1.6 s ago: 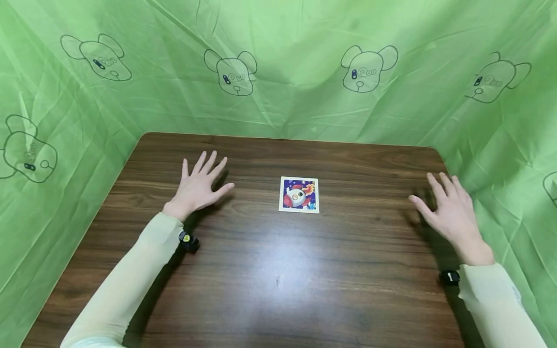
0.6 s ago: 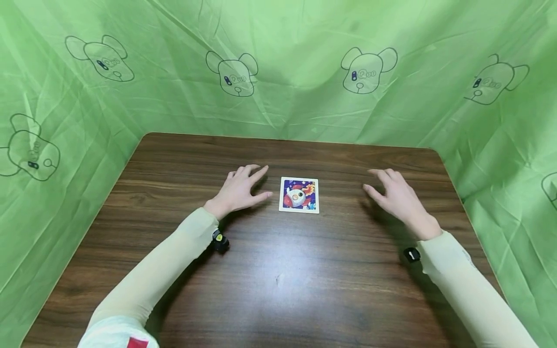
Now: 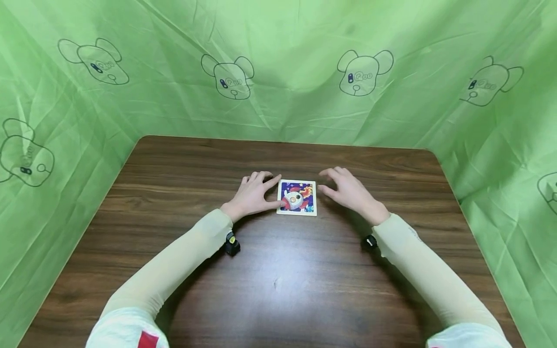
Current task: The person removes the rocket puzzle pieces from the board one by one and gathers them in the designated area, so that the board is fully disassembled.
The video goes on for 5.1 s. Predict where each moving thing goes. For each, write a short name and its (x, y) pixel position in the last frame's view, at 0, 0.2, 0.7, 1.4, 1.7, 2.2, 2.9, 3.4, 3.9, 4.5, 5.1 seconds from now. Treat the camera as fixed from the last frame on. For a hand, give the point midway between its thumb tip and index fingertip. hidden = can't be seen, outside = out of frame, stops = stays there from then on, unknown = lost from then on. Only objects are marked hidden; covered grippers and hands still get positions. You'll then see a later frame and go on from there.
right hand: (319, 182) (307, 183) (287, 189) (285, 191) (285, 191) (285, 191) (285, 190) (285, 189) (286, 184) (289, 182) (299, 181)

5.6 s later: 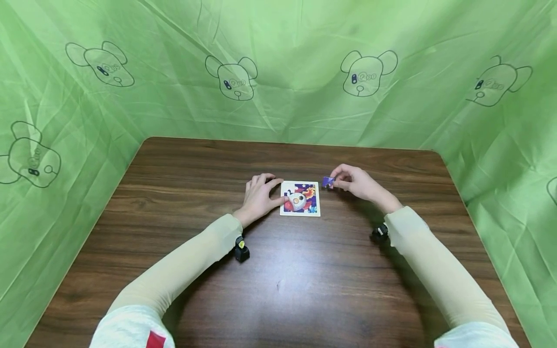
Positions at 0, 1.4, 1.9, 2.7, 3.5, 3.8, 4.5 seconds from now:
purple corner puzzle piece: (328, 182) (342, 182) stops
right hand: (333, 182) (347, 184) (346, 183) (348, 181) (318, 186) (307, 187) (299, 189)

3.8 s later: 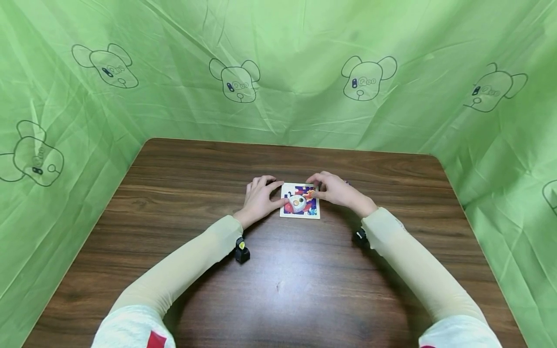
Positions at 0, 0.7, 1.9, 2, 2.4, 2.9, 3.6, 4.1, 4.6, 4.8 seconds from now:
purple and red puzzle piece: (301, 191) (301, 191) (301, 191) (301, 191) (302, 190) (302, 189) (302, 189) (304, 189) (307, 187) (314, 185)
right hand: (308, 189) (300, 191) (297, 194) (297, 195) (298, 196) (298, 196) (297, 195) (298, 193) (303, 188) (311, 187)

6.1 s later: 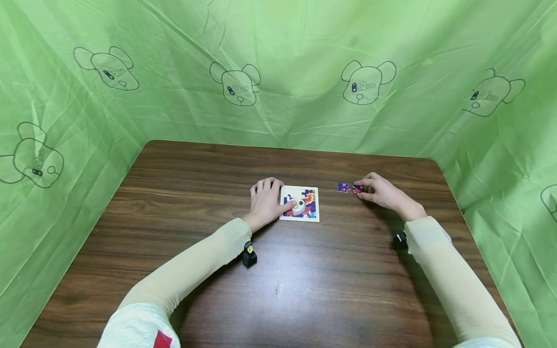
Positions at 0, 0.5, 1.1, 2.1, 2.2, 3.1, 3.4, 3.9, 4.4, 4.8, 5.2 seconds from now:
right hand: (357, 190) (359, 188) (360, 189) (360, 190) (360, 189) (332, 188) (322, 191) (309, 194) (306, 197) stops

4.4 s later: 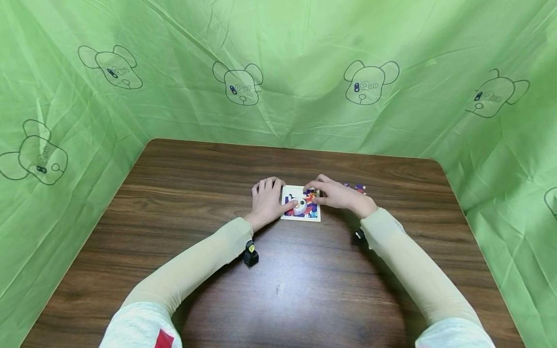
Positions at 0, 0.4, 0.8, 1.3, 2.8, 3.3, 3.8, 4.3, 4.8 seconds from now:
purple and orange puzzle piece: (312, 193) (312, 193) (312, 193) (312, 192) (337, 190) (365, 188) (377, 192) stops
right hand: (307, 196) (307, 198) (307, 198) (308, 197) (339, 191) (367, 188) (379, 192) stops

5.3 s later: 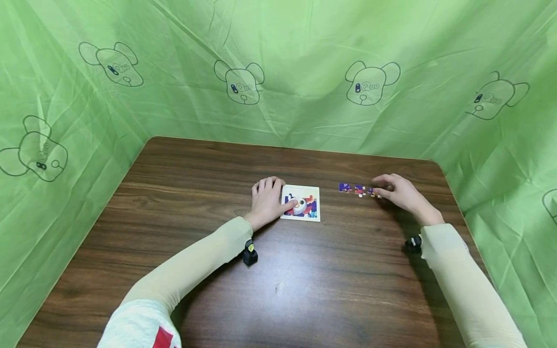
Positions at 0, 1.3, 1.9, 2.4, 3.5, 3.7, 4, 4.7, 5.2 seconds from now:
right hand: (373, 186) (305, 197) (300, 199) (296, 201) (290, 203) stops

